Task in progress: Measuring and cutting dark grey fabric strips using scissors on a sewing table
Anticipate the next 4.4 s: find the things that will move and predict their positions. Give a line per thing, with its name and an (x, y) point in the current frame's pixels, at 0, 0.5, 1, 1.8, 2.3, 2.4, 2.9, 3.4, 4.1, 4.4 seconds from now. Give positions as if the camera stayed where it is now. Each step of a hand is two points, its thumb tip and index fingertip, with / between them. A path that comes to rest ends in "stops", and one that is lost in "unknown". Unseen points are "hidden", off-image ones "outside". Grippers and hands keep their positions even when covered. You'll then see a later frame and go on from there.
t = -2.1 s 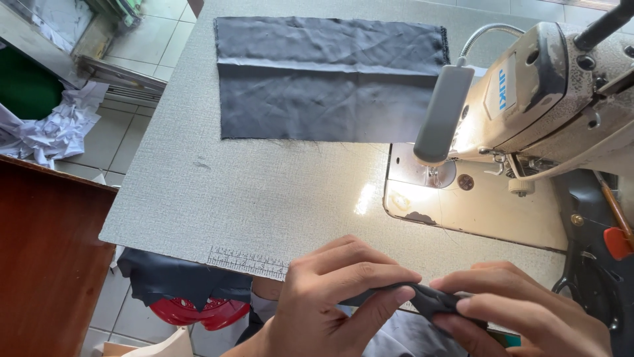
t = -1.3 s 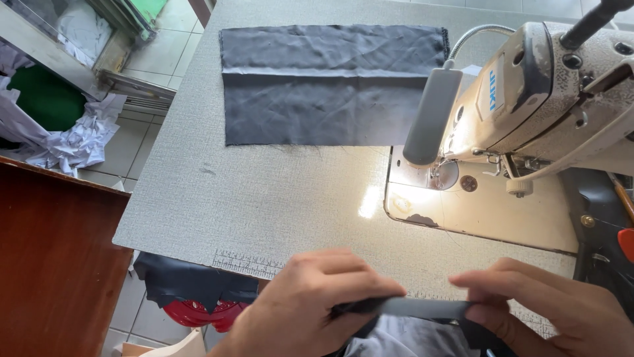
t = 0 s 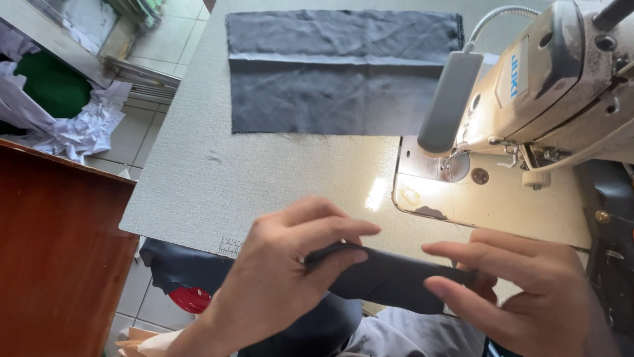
narrow dark grey fabric strip: (391, 279) (396, 276) (415, 265) (425, 293) (431, 301) (433, 303) (421, 291) (414, 277) (423, 285) (422, 306)
left hand: (365, 250)/(378, 233) (377, 266)/(376, 255) (427, 285)/(433, 292) (423, 262)/(418, 257) (420, 275)/(418, 274) (423, 279)/(419, 276) (411, 267)/(413, 267) (425, 285)/(428, 268) (409, 278)/(413, 268) (413, 290)/(415, 280)
right hand: (435, 278)/(423, 251) (437, 254)/(432, 242) (443, 247)/(433, 250) (439, 288)/(426, 270) (454, 287)/(444, 282) (455, 287)/(453, 284) (430, 296)/(444, 271) (435, 292)/(438, 280) (447, 306)/(440, 288) (469, 305)/(438, 285)

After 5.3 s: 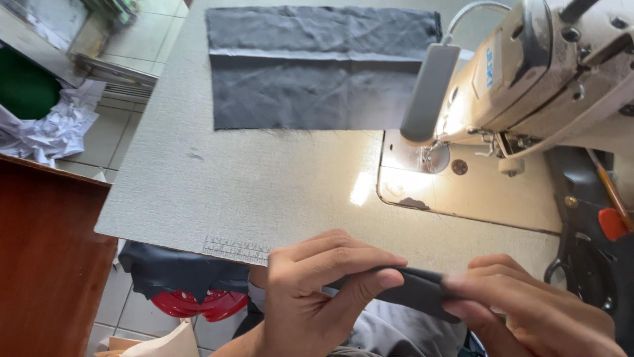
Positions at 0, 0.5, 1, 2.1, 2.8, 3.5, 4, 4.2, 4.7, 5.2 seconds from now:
narrow dark grey fabric strip: (411, 290) (434, 287) (442, 298) (432, 292) (413, 247) (425, 238) (426, 236) (418, 228) (427, 228) (432, 226)
left hand: (398, 270)/(400, 262) (419, 271)/(423, 261) (427, 278)/(428, 271) (422, 279)/(427, 268) (402, 209)/(401, 195) (424, 223)/(420, 184) (422, 220)/(420, 184) (400, 201)/(404, 177) (423, 219)/(426, 182) (427, 210)/(429, 167)
right hand: (452, 306)/(455, 260) (458, 314)/(453, 271) (468, 293)/(452, 290) (460, 300)/(462, 284) (428, 212)/(425, 213) (435, 186)/(431, 176) (430, 208)/(433, 187) (430, 209)/(433, 188) (435, 201)/(434, 180) (442, 188)/(440, 167)

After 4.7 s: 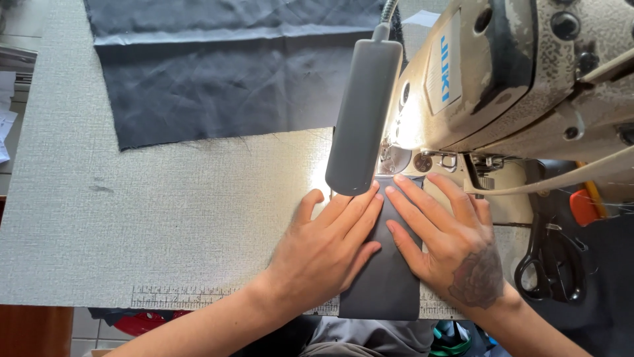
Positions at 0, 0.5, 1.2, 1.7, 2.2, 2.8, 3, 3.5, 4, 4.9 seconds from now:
narrow dark grey fabric strip: (384, 253) (390, 250) (396, 243) (392, 233) (391, 236) (392, 239) (394, 238) (393, 235) (394, 238) (399, 232)
left hand: (379, 243)/(379, 197) (384, 227)/(383, 177) (388, 232)/(389, 180) (384, 228)/(385, 181) (385, 225)/(386, 178) (388, 232)/(391, 185) (389, 235)/(391, 182) (391, 226)/(391, 172) (393, 220)/(394, 168) (397, 217)/(404, 172)
right hand: (392, 217)/(389, 191) (399, 202)/(394, 176) (396, 171)/(410, 171) (392, 153)/(401, 145) (396, 197)/(397, 177) (395, 206)/(396, 181) (394, 207)/(396, 181) (400, 201)/(396, 171) (400, 199)/(400, 162) (431, 162)/(445, 155)

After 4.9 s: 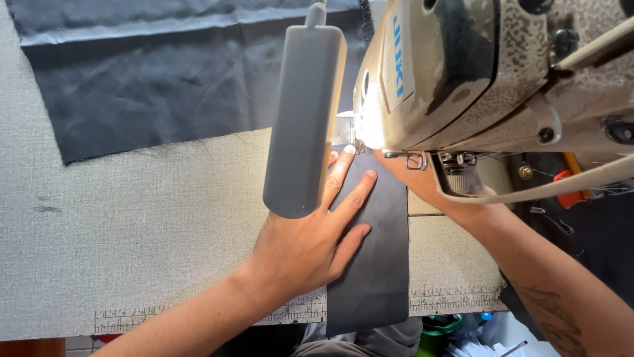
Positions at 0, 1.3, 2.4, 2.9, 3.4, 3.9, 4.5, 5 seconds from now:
narrow dark grey fabric strip: (372, 240) (365, 237) (364, 236) (364, 236) (364, 238) (363, 217) (363, 175) (364, 169)
left hand: (368, 225)/(373, 176) (361, 222)/(366, 174) (331, 316)/(328, 296) (330, 343)/(309, 329) (344, 312)/(354, 251) (346, 278)/(351, 211) (342, 230)/(351, 159) (346, 242)/(347, 218)

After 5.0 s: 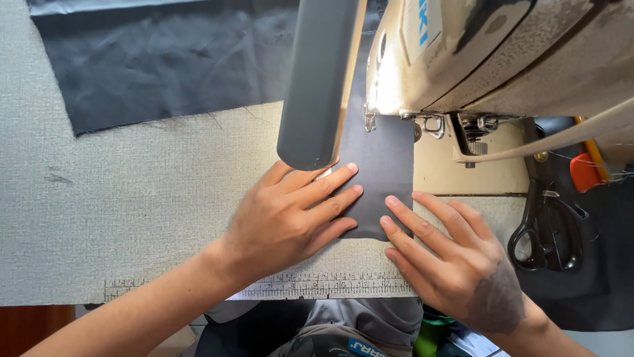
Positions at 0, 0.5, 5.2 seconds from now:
narrow dark grey fabric strip: (374, 144) (370, 116) (226, 219)
black tailor scissors: (545, 220) (545, 220) (452, 244)
left hand: (355, 216)/(357, 192) (351, 175)/(356, 138) (206, 260)/(207, 239)
right hand: (386, 249)/(384, 224) (383, 206)/(386, 176) (490, 282)/(469, 296)

